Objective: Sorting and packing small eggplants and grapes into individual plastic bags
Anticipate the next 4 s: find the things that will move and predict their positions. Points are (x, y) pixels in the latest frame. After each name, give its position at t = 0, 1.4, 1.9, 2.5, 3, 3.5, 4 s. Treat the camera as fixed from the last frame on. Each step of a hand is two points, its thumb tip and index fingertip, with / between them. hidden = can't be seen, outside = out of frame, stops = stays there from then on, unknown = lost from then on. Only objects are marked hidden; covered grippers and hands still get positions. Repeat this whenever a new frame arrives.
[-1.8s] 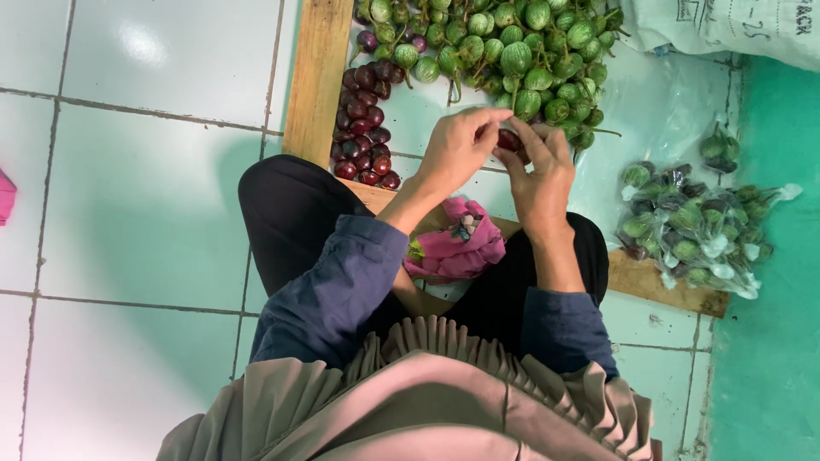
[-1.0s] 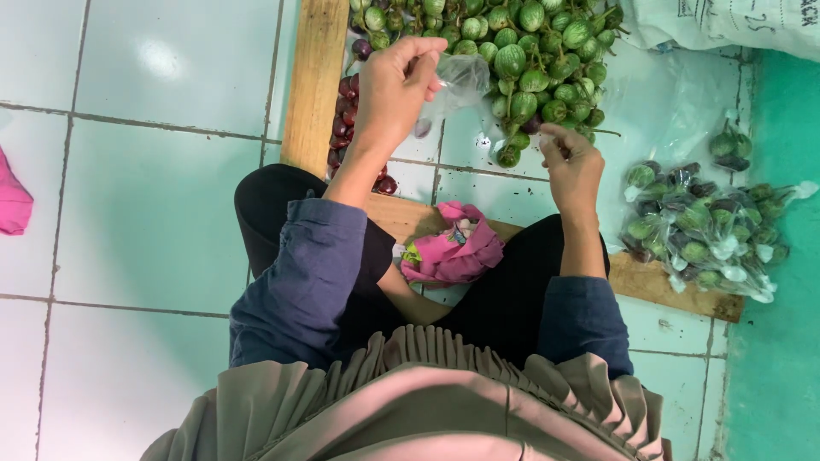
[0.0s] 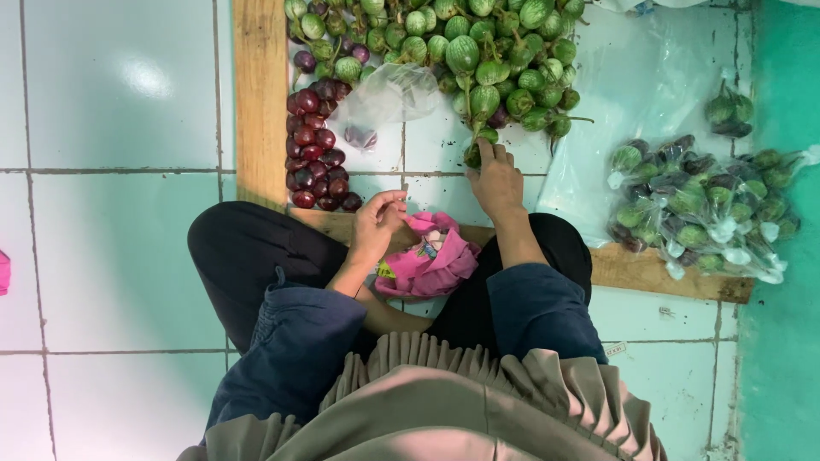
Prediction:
clear plastic bag: (387, 105) (387, 105) (387, 105) (387, 105) (387, 105) (405, 88) (402, 99)
pink cloth: (429, 260) (419, 253) (418, 248) (426, 255) (421, 270) (426, 266) (426, 266)
round green eggplant: (474, 155) (394, 197) (403, 210) (401, 219) (398, 227) (447, 116) (400, 108)
left hand: (394, 206)/(405, 195) (386, 190)/(385, 182) (404, 201)/(408, 192) (428, 241)/(423, 221) (400, 244)/(387, 200) (377, 110)/(399, 84) (378, 104)/(372, 114)
right hand: (470, 173)/(482, 139) (442, 221)/(441, 220) (410, 226)/(394, 204) (432, 217)/(431, 224) (425, 215)/(420, 204) (492, 121)/(476, 112) (396, 92)/(396, 89)

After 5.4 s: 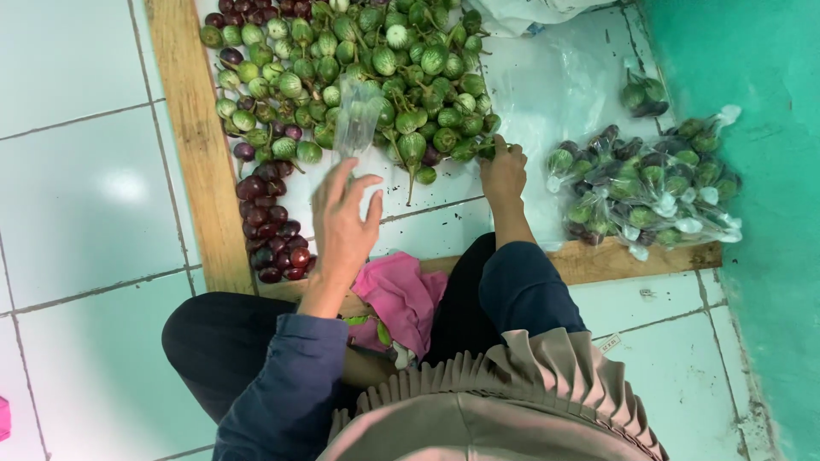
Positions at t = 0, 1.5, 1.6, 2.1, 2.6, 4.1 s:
clear plastic bag: (355, 122) (356, 139) stops
round green eggplant: (488, 147) (384, 257) (379, 259) (356, 253) (348, 255) hidden
left hand: (376, 191)/(376, 184) (388, 277)/(378, 243) (385, 274)/(373, 244) (355, 249)/(358, 243) (336, 245)/(342, 238) (392, 275)/(390, 266)
right hand: (486, 161)/(499, 139) (401, 242)/(390, 233) (394, 242)/(387, 235) (415, 272)/(417, 262) (395, 266)/(397, 258) (408, 232)/(410, 247)

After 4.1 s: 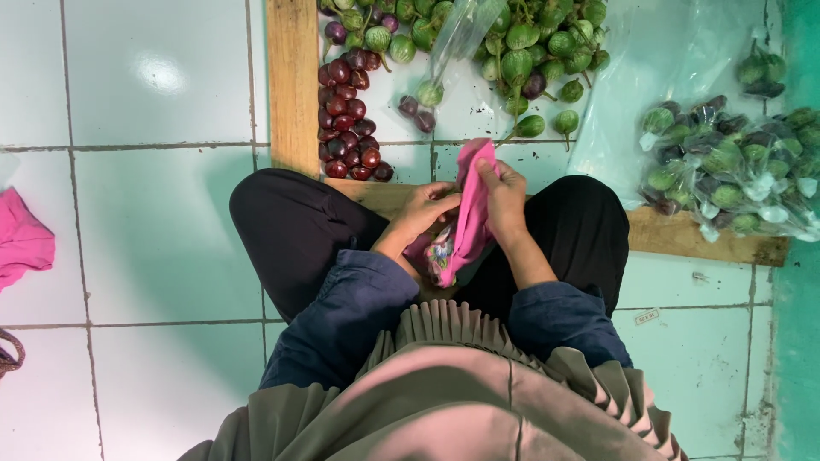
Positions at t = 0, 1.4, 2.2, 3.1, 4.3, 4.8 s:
clear plastic bag: (448, 54) (448, 54) (447, 69) (460, 152) (475, 126) (472, 140)
dark red grape: (424, 120) hidden (429, 127) hidden (428, 171) (428, 174)
left hand: (462, 197)/(458, 190) (463, 121)/(467, 101) (459, 26)/(467, 22) (469, 135)/(454, 136) (486, 116)/(475, 120) (428, 163)/(437, 132)
right hand: (482, 161)/(481, 176) (494, 149)/(483, 149) (502, 151)/(495, 153) (478, 137)/(486, 137) (440, 152)/(449, 138) (447, 156)/(448, 153)

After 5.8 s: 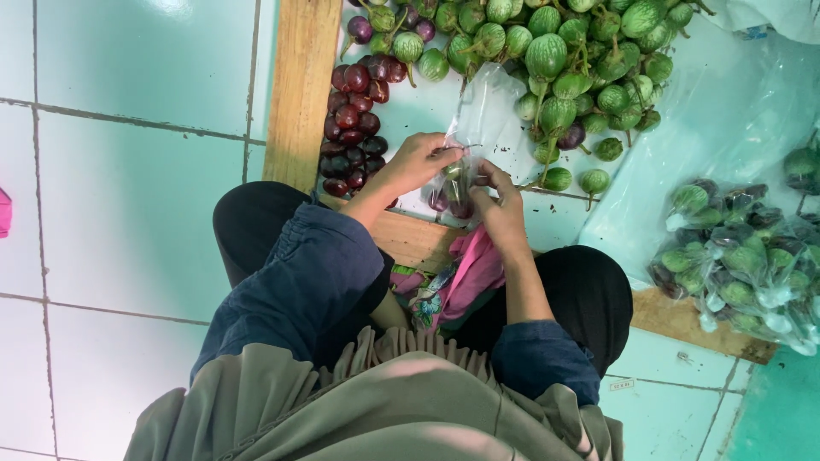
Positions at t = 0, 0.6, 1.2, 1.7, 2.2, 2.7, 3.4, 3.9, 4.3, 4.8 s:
clear plastic bag: (471, 141) (469, 156) (493, 169) (476, 139) (449, 137) (454, 158) (472, 132) (504, 143) (482, 182) (475, 193)
round green eggplant: (454, 170) (446, 185) (458, 181) (450, 164) (452, 168) (450, 169) (447, 169) (459, 165) hidden hidden
round green eggplant: (455, 191) (452, 201) (462, 197) (471, 194) (481, 176) (469, 185) (475, 182) (486, 178) (458, 199) (440, 209)
left hand: (463, 155)/(460, 155) (462, 171)/(456, 175) (472, 199)/(471, 182) (467, 180)/(467, 154) (462, 172)/(468, 147) (462, 175)/(461, 176) (461, 210)/(462, 159) (465, 189)/(467, 158) (462, 168)/(462, 170) (455, 182)/(443, 182)
right hand: (474, 189)/(478, 165) (478, 167)/(485, 152) (511, 168)/(507, 172) (461, 197)/(489, 159) (461, 190)/(489, 156) (456, 185)/(467, 158) (460, 191)/(476, 161) (461, 189)/(477, 164) (464, 182)/(472, 168) (483, 204)/(541, 181)

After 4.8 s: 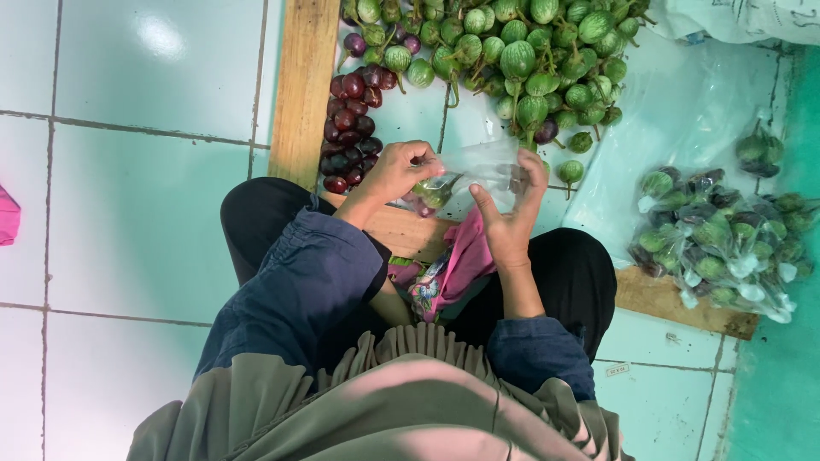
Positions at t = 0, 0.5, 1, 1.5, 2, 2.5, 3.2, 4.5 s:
clear plastic bag: (464, 177) (468, 196) (486, 217) (518, 316) (513, 316) (515, 316) (521, 307) (452, 309)
round green eggplant: hidden hidden hidden (473, 352) (453, 354) (452, 360) hidden hidden
round green eggplant: (433, 193) (448, 233) (470, 288) (503, 373) (478, 371) (481, 374) (460, 343) hidden
left hand: (445, 171)/(434, 173) (454, 202)/(455, 185) (484, 248)/(489, 201) (525, 353)/(552, 323) (514, 334)/(524, 333) (496, 316)/(502, 351) (498, 321)/(490, 328) (480, 293)/(470, 307)
right hand: (471, 184)/(521, 157) (467, 210)/(490, 209) (476, 251)/(485, 239) (535, 315)/(582, 263) (560, 289)/(598, 266) (583, 263)/(579, 257) (566, 262)/(556, 259) (495, 304)/(500, 318)

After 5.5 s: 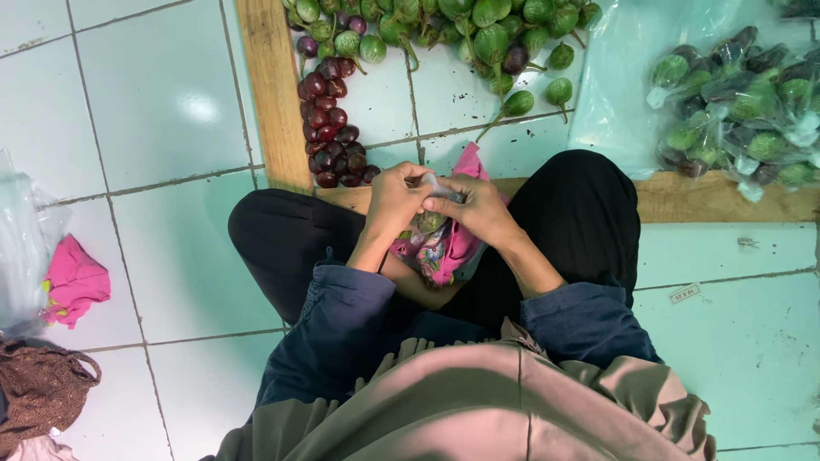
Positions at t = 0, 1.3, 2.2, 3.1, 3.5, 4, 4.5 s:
clear plastic bag: (433, 211) (433, 224) (429, 227) (440, 208) (538, 174) (733, 162) outside
round green eggplant: (430, 222) hidden hidden hidden (533, 175) (708, 170) outside
left hand: (430, 182)/(432, 173) (430, 192)/(426, 196) (429, 203)/(429, 198) (439, 184)/(446, 171) (523, 195)/(520, 169) (710, 148)/(690, 145) outside
right hand: (425, 206)/(428, 182) (429, 199)/(432, 196) (430, 206)/(439, 156) (448, 177)/(450, 173) (594, 152)/(593, 137) (776, 193)/(787, 185) outside

